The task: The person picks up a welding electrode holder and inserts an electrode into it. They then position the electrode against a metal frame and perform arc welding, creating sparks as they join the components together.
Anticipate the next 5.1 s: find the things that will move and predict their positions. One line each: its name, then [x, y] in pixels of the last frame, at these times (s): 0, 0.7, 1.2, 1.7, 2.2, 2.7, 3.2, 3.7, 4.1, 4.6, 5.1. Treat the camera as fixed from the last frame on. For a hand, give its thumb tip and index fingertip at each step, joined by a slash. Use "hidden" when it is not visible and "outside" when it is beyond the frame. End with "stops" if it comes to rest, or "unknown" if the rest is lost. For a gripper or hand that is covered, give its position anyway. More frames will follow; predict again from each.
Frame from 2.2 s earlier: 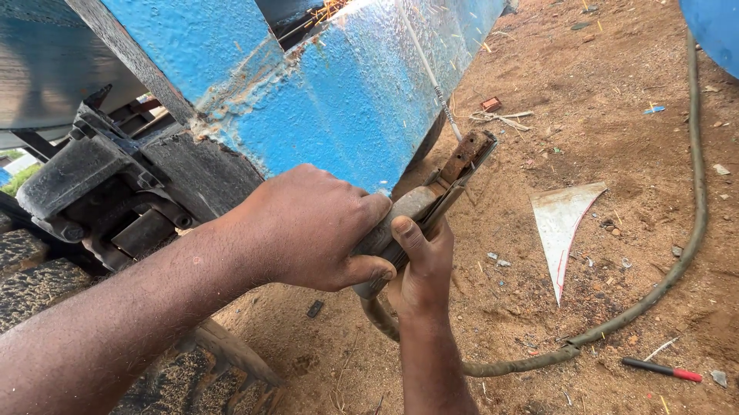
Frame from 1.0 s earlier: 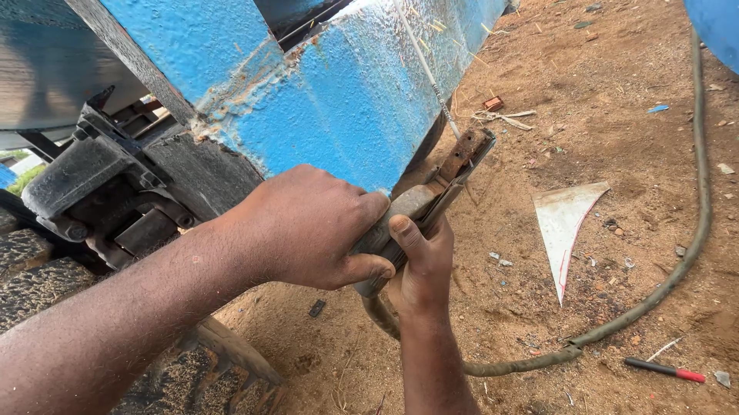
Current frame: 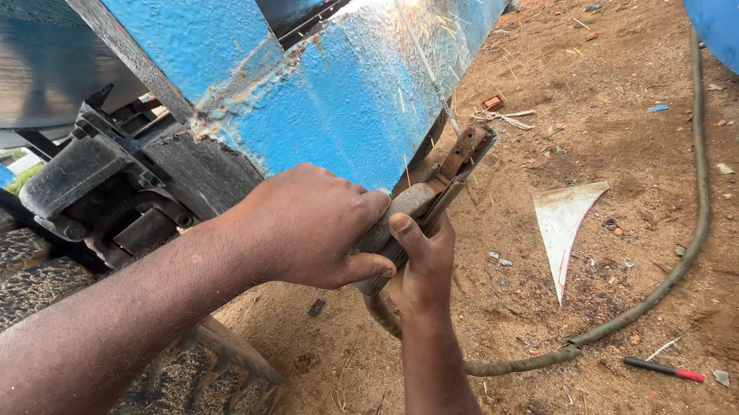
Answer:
welding electrode holder with rod: [430, 194] [428, 192] [428, 192] [448, 183] [441, 294] [506, 302] [532, 269] [464, 215] [455, 201] [451, 198] [452, 194]
left hand: [380, 276]/[351, 226] [379, 275]/[352, 226] [380, 274]/[352, 225] [374, 248]/[360, 225] [244, 300]/[227, 294] [112, 315]/[104, 294] [100, 230]/[132, 207] [181, 96]/[237, 102] [191, 90]/[248, 98] unknown
right hand: [403, 217]/[403, 201] [400, 217]/[403, 197] [402, 216]/[403, 199] [433, 216]/[438, 189] [480, 311]/[479, 267] [478, 317]/[517, 261] [406, 301]/[538, 253] [368, 233]/[467, 205] [360, 221]/[454, 195] [349, 219]/[446, 193] [354, 220]/[450, 195]

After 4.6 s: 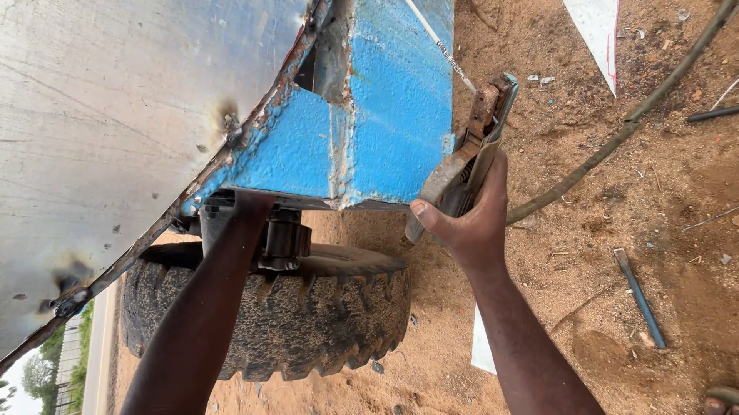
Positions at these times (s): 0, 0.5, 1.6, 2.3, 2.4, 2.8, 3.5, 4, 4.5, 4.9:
welding electrode holder with rod: [468, 160] [467, 158] [467, 156] [472, 143] [470, 144] [435, 142] stops
right hand: [418, 203]/[462, 154] [420, 202]/[465, 156] [419, 203]/[462, 156] [427, 190]/[466, 130] [427, 183]/[462, 125] [402, 167]/[424, 134] [400, 175]/[420, 140] stops

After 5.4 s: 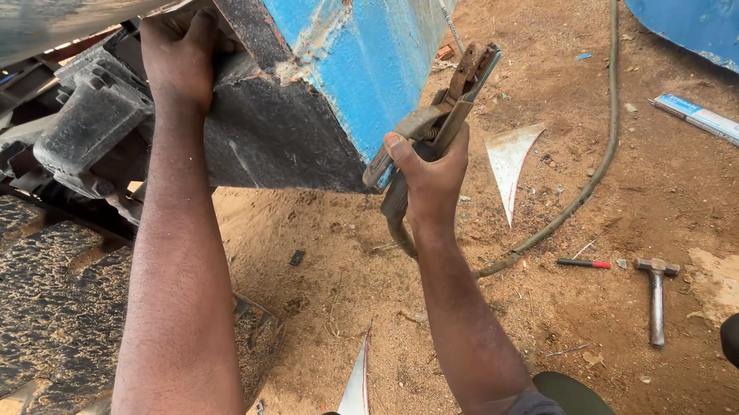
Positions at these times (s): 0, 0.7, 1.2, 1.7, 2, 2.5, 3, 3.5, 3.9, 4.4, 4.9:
left hand: [205, 15]/[219, 30] [203, 18]/[220, 33] [203, 18]/[215, 27] [204, 25]/[222, 44] [210, 25]/[221, 41] [216, 28]/[233, 51] [218, 27]/[232, 51] [218, 24]/[227, 56] [217, 30]/[229, 56] [213, 25]/[208, 40] [215, 32]/[230, 53]

